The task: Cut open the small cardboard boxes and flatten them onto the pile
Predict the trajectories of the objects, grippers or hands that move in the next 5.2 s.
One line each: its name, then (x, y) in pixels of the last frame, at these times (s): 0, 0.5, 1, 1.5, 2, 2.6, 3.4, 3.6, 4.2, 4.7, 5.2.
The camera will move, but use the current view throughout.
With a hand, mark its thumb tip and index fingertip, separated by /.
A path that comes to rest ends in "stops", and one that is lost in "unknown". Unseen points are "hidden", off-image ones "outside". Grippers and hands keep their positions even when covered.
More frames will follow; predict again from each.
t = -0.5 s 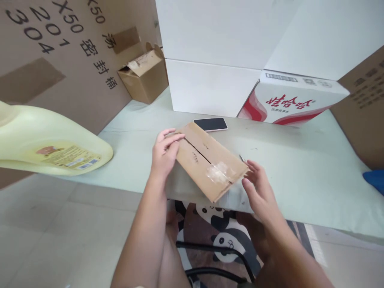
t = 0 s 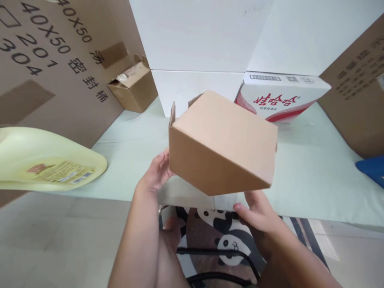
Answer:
small brown cardboard box: (221, 144) (200, 157) (185, 147) (184, 142) (184, 141) (183, 140) (182, 144) (191, 159) (198, 162) (199, 159) (201, 155)
white utility knife: (242, 170) (242, 170) (245, 168) (250, 167) (237, 179) (230, 178) (253, 168) (256, 169) (254, 172) (246, 170) (266, 197)
left hand: (164, 151)/(179, 153) (167, 164)/(177, 162) (156, 154)/(176, 149) (159, 151)/(173, 145) (163, 151)/(170, 143) (166, 155)/(168, 144) (158, 153)/(167, 146) (166, 159)/(174, 152) (178, 164)/(183, 157) unknown
right hand: (232, 203)/(235, 168) (233, 204)/(230, 174) (247, 177)/(246, 170) (250, 175)/(238, 172) (239, 184)/(224, 170) (230, 187)/(218, 170) (254, 174)/(240, 168) (257, 176)/(241, 168) (255, 176)/(235, 168) (245, 175)/(237, 171) (232, 192)/(229, 165)

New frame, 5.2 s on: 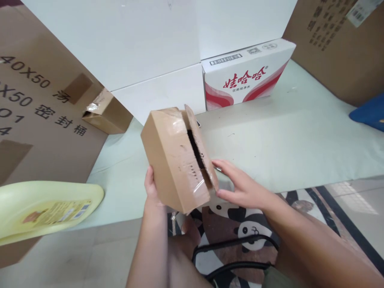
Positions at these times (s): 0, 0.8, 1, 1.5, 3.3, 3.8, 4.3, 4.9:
small brown cardboard box: (179, 160) (203, 152) (194, 151) (184, 152) (195, 177) (211, 206) (226, 178) (243, 146)
left hand: (149, 166)/(168, 161) (210, 197)/(187, 160) (178, 178)/(174, 162) (166, 168)/(165, 163) unknown
right hand: (214, 189)/(207, 162) (221, 172)/(222, 154) (212, 182)/(210, 162) (215, 177)/(210, 166) (239, 157)/(239, 151) (229, 174)/(230, 170) (254, 145)/(237, 152) (286, 172)/(291, 170)

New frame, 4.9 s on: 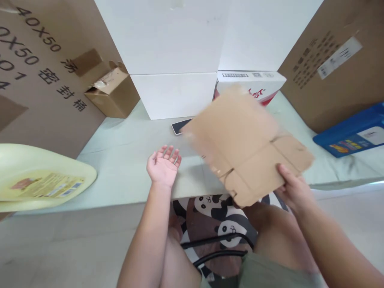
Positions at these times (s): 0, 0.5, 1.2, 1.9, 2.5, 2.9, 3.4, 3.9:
small brown cardboard box: (246, 144) (326, 102) (283, 102) stops
small brown cardboard box: (113, 94) (113, 94) (113, 94) (118, 100) (190, 169) (197, 170) (197, 174) (195, 177)
left hand: (155, 152)/(164, 148) (162, 151)/(169, 153) (137, 160)/(144, 160) (107, 163)/(116, 163) (137, 157)/(141, 155) (163, 149)/(158, 143) (174, 153)/(178, 148) (173, 157)/(186, 153)
right hand: (276, 166)/(277, 167) (322, 124)/(333, 127) (208, 139)/(207, 140) (110, 109)/(116, 99) (206, 177)/(199, 164) (212, 176)/(205, 172) (228, 194)/(230, 205) (219, 185)/(220, 196)

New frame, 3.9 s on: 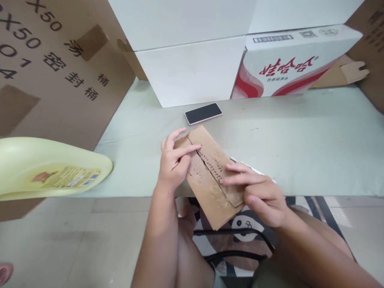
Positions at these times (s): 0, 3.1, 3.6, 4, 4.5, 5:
small brown cardboard box: (211, 176) (205, 139) (198, 139) (193, 138) (186, 129) (193, 133)
white utility knife: (252, 169) (276, 170) (276, 173) (257, 175) (253, 174) (259, 170)
left hand: (185, 153)/(200, 148) (187, 161)/(201, 152) unknown
right hand: (245, 195)/(245, 208) (277, 177)/(268, 180) (283, 177)/(259, 182) (265, 182)/(244, 169) (262, 181)/(245, 170) (266, 178)/(247, 168)

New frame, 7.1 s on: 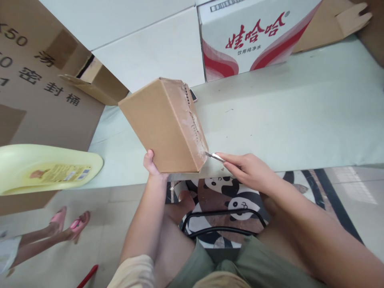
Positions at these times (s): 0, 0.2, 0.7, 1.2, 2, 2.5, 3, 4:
small brown cardboard box: (164, 126) (164, 125) (157, 122) (171, 126) (198, 127) (204, 135) (202, 127) (196, 159)
white utility knife: (218, 158) (218, 158) (219, 156) (240, 144) stops
left hand: (149, 149)/(157, 138) (149, 149)/(157, 138) (142, 147)/(153, 136) (167, 145)/(178, 142) (180, 153)/(177, 146) (173, 160)/(176, 146) (173, 156)/(170, 149) unknown
right hand: (224, 163)/(213, 156) (226, 163)/(213, 157) (225, 161)/(215, 154) (220, 157)/(214, 141) (217, 156)/(216, 138) (217, 165)/(218, 141) (233, 141)/(232, 139) (242, 139)/(235, 132)

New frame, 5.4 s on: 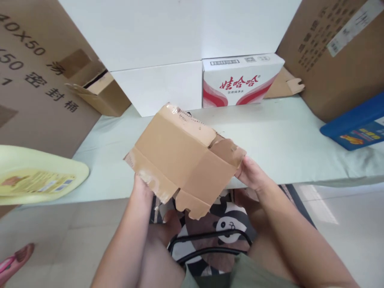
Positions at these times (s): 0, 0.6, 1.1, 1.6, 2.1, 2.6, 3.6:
small brown cardboard box: (185, 160) (190, 153) (353, 109) (279, 88) stops
small brown cardboard box: (103, 94) (103, 94) (103, 94) (103, 94) (103, 94) (104, 97) (160, 177)
left hand: (145, 150)/(154, 158) (150, 159)/(148, 154) (158, 156)/(160, 158) (156, 155)/(158, 157) (118, 163)/(125, 165) (110, 158)/(115, 161) (111, 150)/(117, 159)
right hand: (239, 157)/(225, 155) (214, 175)/(219, 176) (332, 139)/(345, 143) (266, 127)/(270, 125) (137, 139)/(133, 136) (93, 108)/(96, 105) (194, 195)/(186, 192)

